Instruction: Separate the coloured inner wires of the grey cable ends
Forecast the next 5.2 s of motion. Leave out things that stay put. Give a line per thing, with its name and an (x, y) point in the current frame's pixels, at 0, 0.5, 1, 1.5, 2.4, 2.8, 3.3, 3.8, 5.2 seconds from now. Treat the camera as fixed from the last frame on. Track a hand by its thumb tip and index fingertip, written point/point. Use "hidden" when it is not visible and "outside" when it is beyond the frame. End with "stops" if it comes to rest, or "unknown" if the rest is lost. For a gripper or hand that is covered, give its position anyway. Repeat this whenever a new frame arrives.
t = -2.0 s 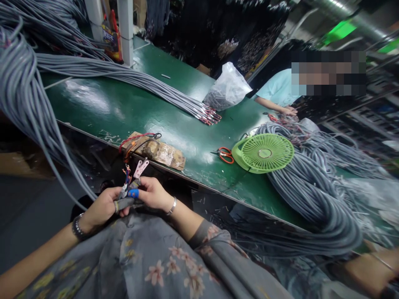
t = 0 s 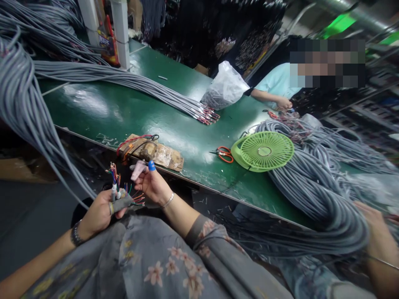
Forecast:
grey cable ends with coloured wires: (116, 193) (113, 183) (119, 181) (109, 186) (115, 182) (107, 191) (114, 184) (104, 192) (124, 194)
left hand: (135, 198)/(122, 212) (133, 190)/(123, 200) (135, 189)/(127, 198) (129, 193)/(118, 202) (135, 189)/(130, 194) (131, 195)/(123, 203) (135, 186)/(127, 192) (130, 194)/(121, 201) (135, 205)/(129, 210)
right hand: (146, 155)/(136, 172) (139, 159)/(135, 171) (138, 158)/(133, 169) (137, 158)/(133, 172) (145, 157)/(133, 170) (138, 161)/(134, 171) (142, 154)/(133, 167) (143, 155)/(133, 169) (122, 194)/(128, 192)

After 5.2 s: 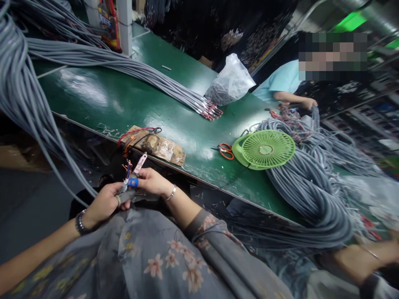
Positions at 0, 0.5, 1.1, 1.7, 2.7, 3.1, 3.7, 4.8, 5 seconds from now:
grey cable ends with coloured wires: (124, 186) (116, 184) (105, 180) (110, 183) (103, 181) (111, 180) (119, 178) (111, 182) (108, 179)
left hand: (136, 196)/(129, 201) (133, 187)/(127, 193) (127, 182)/(119, 186) (131, 188)/(124, 195) (125, 183)/(118, 186) (133, 183)/(127, 185) (140, 181)/(130, 185) (132, 184)/(125, 191) (130, 182)/(125, 187)
right hand: (123, 185)/(129, 183) (122, 184)/(133, 183) (122, 182)/(131, 181) (127, 172)/(132, 180) (133, 174)/(137, 175) (142, 149)/(136, 164) (142, 149)/(135, 160) (133, 176)/(139, 182) (145, 154)/(139, 169)

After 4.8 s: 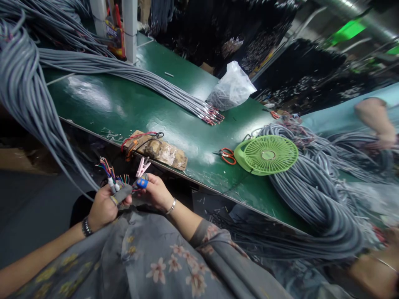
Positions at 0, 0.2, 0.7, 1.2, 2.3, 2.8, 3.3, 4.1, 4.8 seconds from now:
grey cable ends with coloured wires: (113, 186) (110, 182) (120, 180) (119, 181) (115, 180) (115, 184) (114, 183) (127, 188) (118, 183)
left hand: (135, 188)/(127, 195) (132, 186)/(127, 191) (140, 183)/(132, 191) (139, 185)/(130, 195) (137, 184)/(130, 191) (137, 189)/(129, 195) (134, 185)/(129, 191) (135, 197)/(130, 203) (133, 187)/(129, 191)
right hand: (135, 180)/(141, 186) (148, 158)/(141, 173) (147, 154)/(136, 165) (149, 151)/(138, 166) (145, 153)/(136, 164) (151, 151)/(138, 166) (144, 152)/(136, 164) (126, 192)/(133, 186) (128, 186)/(138, 184)

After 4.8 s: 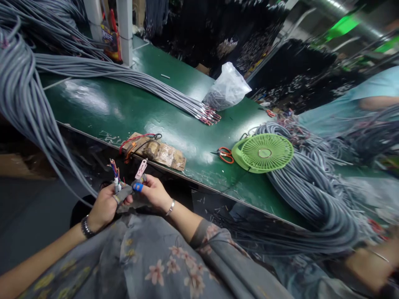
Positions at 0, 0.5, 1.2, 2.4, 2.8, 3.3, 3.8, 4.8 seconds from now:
grey cable ends with coloured wires: (117, 186) (109, 189) (111, 189) (114, 183) (118, 184) (111, 192) (112, 193) (110, 187)
left hand: (133, 189)/(128, 193) (130, 191)/(124, 196) (132, 191)/(125, 199) (136, 187)/(132, 189) (140, 188)/(135, 191) (137, 195)/(127, 206) (135, 195)/(127, 202) (132, 187)/(125, 191)
right hand: (128, 189)/(137, 186) (122, 188)/(133, 185) (122, 186)/(132, 184) (147, 161)/(140, 172) (144, 154)/(135, 168) (138, 202)/(135, 192) (128, 194)/(135, 191) (128, 186)/(135, 184)

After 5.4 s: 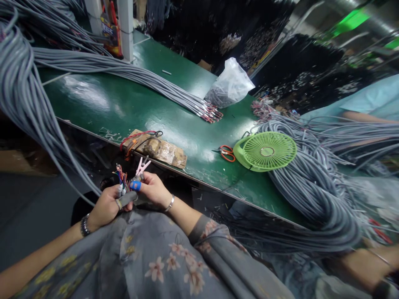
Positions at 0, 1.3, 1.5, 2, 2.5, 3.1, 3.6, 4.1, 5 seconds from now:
grey cable ends with coloured wires: (122, 189) (115, 184) (119, 182) (119, 181) (114, 184) (113, 188) (111, 190) (107, 185) (109, 188)
left hand: (141, 197)/(130, 206) (138, 186)/(132, 188) (140, 185)/(134, 190) (137, 186)/(131, 190) (135, 181)/(131, 190) (134, 187)/(128, 193) (130, 190)/(127, 198) (130, 182)/(126, 193) (131, 187)/(127, 194)
right hand: (127, 188)/(134, 185) (147, 159)/(135, 169) (145, 158)/(137, 168) (142, 154)/(136, 167) (143, 156)/(139, 169) (142, 170)/(133, 178) (123, 183)/(131, 182) (148, 156)/(139, 169) (152, 156)/(145, 168)

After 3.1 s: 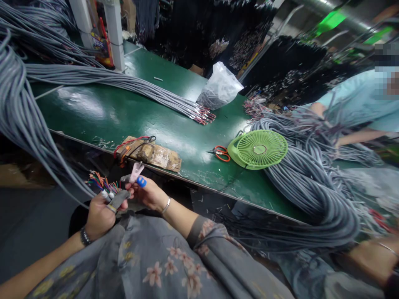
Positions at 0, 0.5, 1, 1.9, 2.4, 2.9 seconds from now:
grey cable ends with coloured wires: (108, 196) (106, 198) (102, 194) (105, 196) (126, 202) (143, 207)
pink clip tool: (136, 173) (137, 173) (138, 173) (138, 172) (146, 170) (151, 170)
left hand: (129, 194)/(124, 201) (126, 197)/(123, 206) (125, 189)/(122, 200) (127, 194)/(123, 202) (137, 206)/(136, 206) (140, 215)/(142, 204)
right hand: (136, 176)/(129, 185) (118, 191)/(126, 189) (143, 162)/(135, 176) (147, 162)/(142, 174) (147, 182)/(146, 185) (140, 219)/(136, 203)

